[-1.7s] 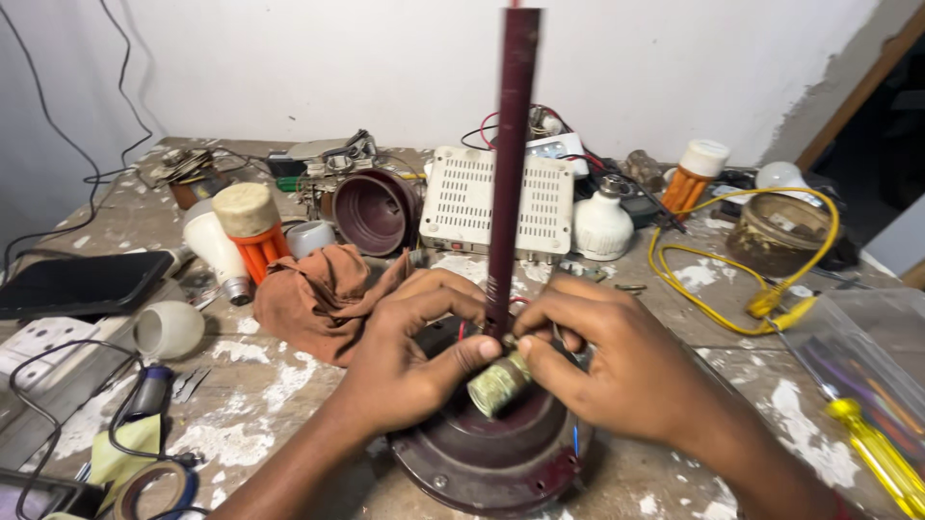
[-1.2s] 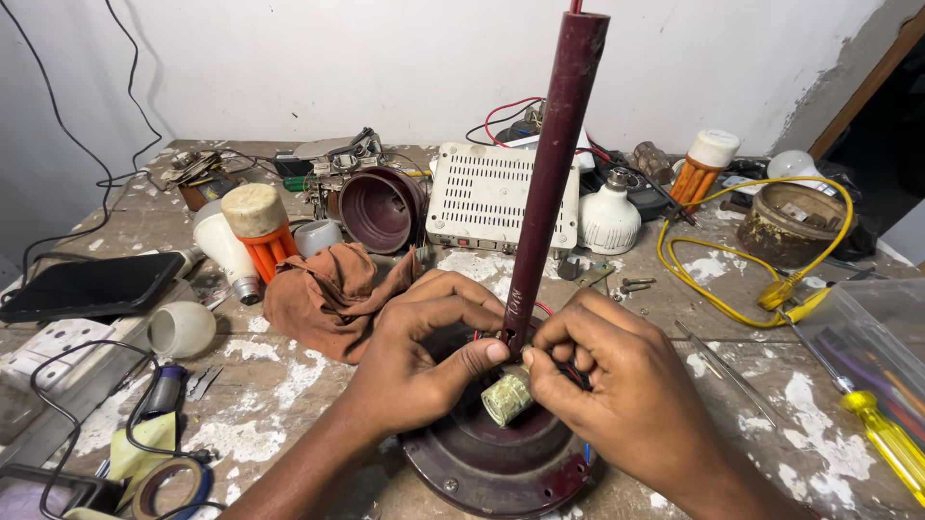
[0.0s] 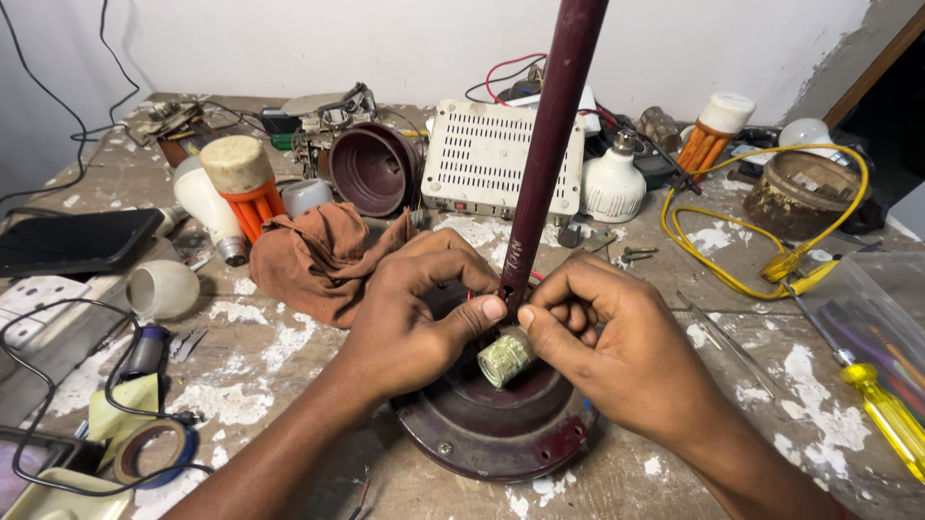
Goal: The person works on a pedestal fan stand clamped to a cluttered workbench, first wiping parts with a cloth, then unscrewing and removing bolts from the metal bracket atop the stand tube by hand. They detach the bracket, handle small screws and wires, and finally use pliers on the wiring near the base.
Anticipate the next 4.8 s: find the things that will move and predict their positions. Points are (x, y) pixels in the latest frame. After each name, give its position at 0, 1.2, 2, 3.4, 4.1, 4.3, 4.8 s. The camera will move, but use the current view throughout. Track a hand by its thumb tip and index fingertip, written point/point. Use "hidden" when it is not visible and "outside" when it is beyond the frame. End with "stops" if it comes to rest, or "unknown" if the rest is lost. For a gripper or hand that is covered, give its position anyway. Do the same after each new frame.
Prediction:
left hand: (499, 313)/(493, 300) (501, 315)/(496, 305) (494, 312)/(485, 300) (488, 327)/(481, 290) (740, 506)/(731, 490) (885, 436)/outside (869, 427)/outside
right hand: (523, 323)/(538, 331) (574, 305)/(571, 288) (538, 317)/(540, 316) (639, 289)/(653, 264) outside outside outside

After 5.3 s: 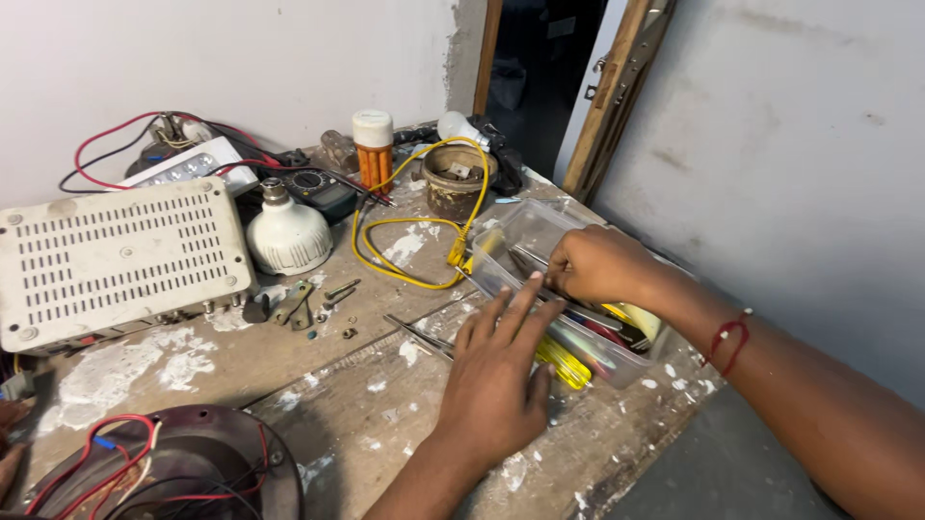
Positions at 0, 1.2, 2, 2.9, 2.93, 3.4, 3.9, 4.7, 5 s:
red-handled needle-nose pliers: (556, 293) (575, 253) (561, 312) (192, 499) (183, 503) (213, 515) outside outside outside
left hand: (543, 376)/(556, 302) (525, 333)/(499, 301) (547, 333)/(537, 319) outside outside outside outside outside outside
right hand: (563, 281)/(556, 281) (559, 247)/(580, 228) (556, 253)/(556, 240) (236, 449)/(233, 439) (231, 452)/(228, 439) (246, 511)/(232, 488) outside/(180, 512) (212, 443)/(189, 408) outside

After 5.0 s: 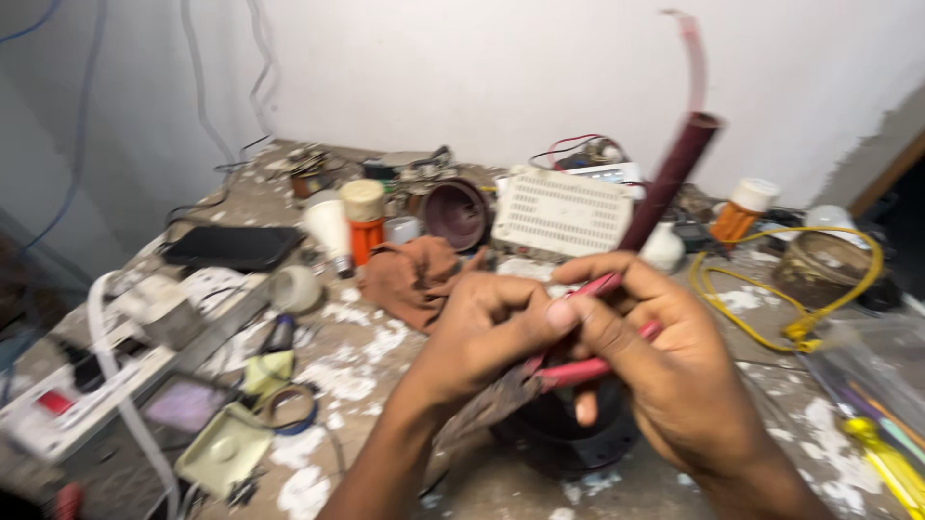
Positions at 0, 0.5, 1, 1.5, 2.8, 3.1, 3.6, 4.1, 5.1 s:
maroon fan motor with upright rod: (578, 412) (578, 412) (578, 412) (578, 412) (565, 363) (565, 354) (561, 343) (566, 350) (566, 351)
red-handled needle-nose pliers: (532, 377) (495, 355) (521, 350) (475, 292) (699, 366) (684, 380) (653, 375) (652, 372) (662, 379)
left hand: (561, 311)/(550, 349) (533, 277)/(540, 304) (530, 276)/(545, 299) (409, 281)/(473, 321) (570, 356)/(585, 328) (570, 344)/(579, 316) (569, 333)/(573, 305) (576, 341)/(579, 310) (577, 342)/(581, 312)
right hand: (588, 306)/(560, 282) (578, 299)/(544, 280) (518, 380)/(546, 342) (509, 321)/(495, 341) (739, 368)/(703, 382) (735, 380)/(694, 393) (697, 368)/(669, 402) (694, 354)/(673, 381) (699, 376)/(675, 397)

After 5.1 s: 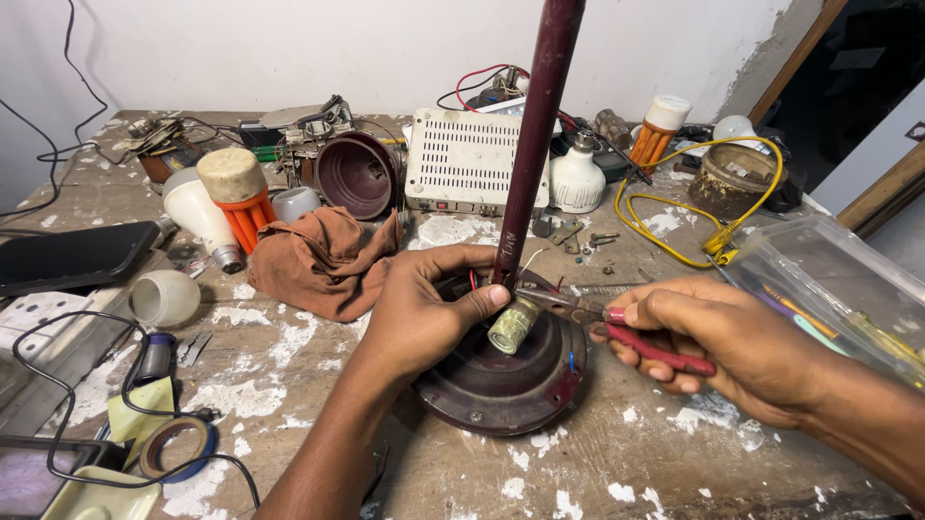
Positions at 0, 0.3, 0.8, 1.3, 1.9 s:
red-handled needle-nose pliers: (600, 318) (595, 327) (621, 340) (519, 321) (487, 278)
left hand: (509, 296)/(509, 263) (507, 297)/(509, 265) (519, 304)/(479, 237) (502, 391)/(495, 309) (457, 302)/(495, 332)
right hand: (635, 308)/(614, 333) (631, 313)/(608, 340) (633, 367)/(617, 346) (539, 377)/(514, 351) (499, 326)/(493, 295)

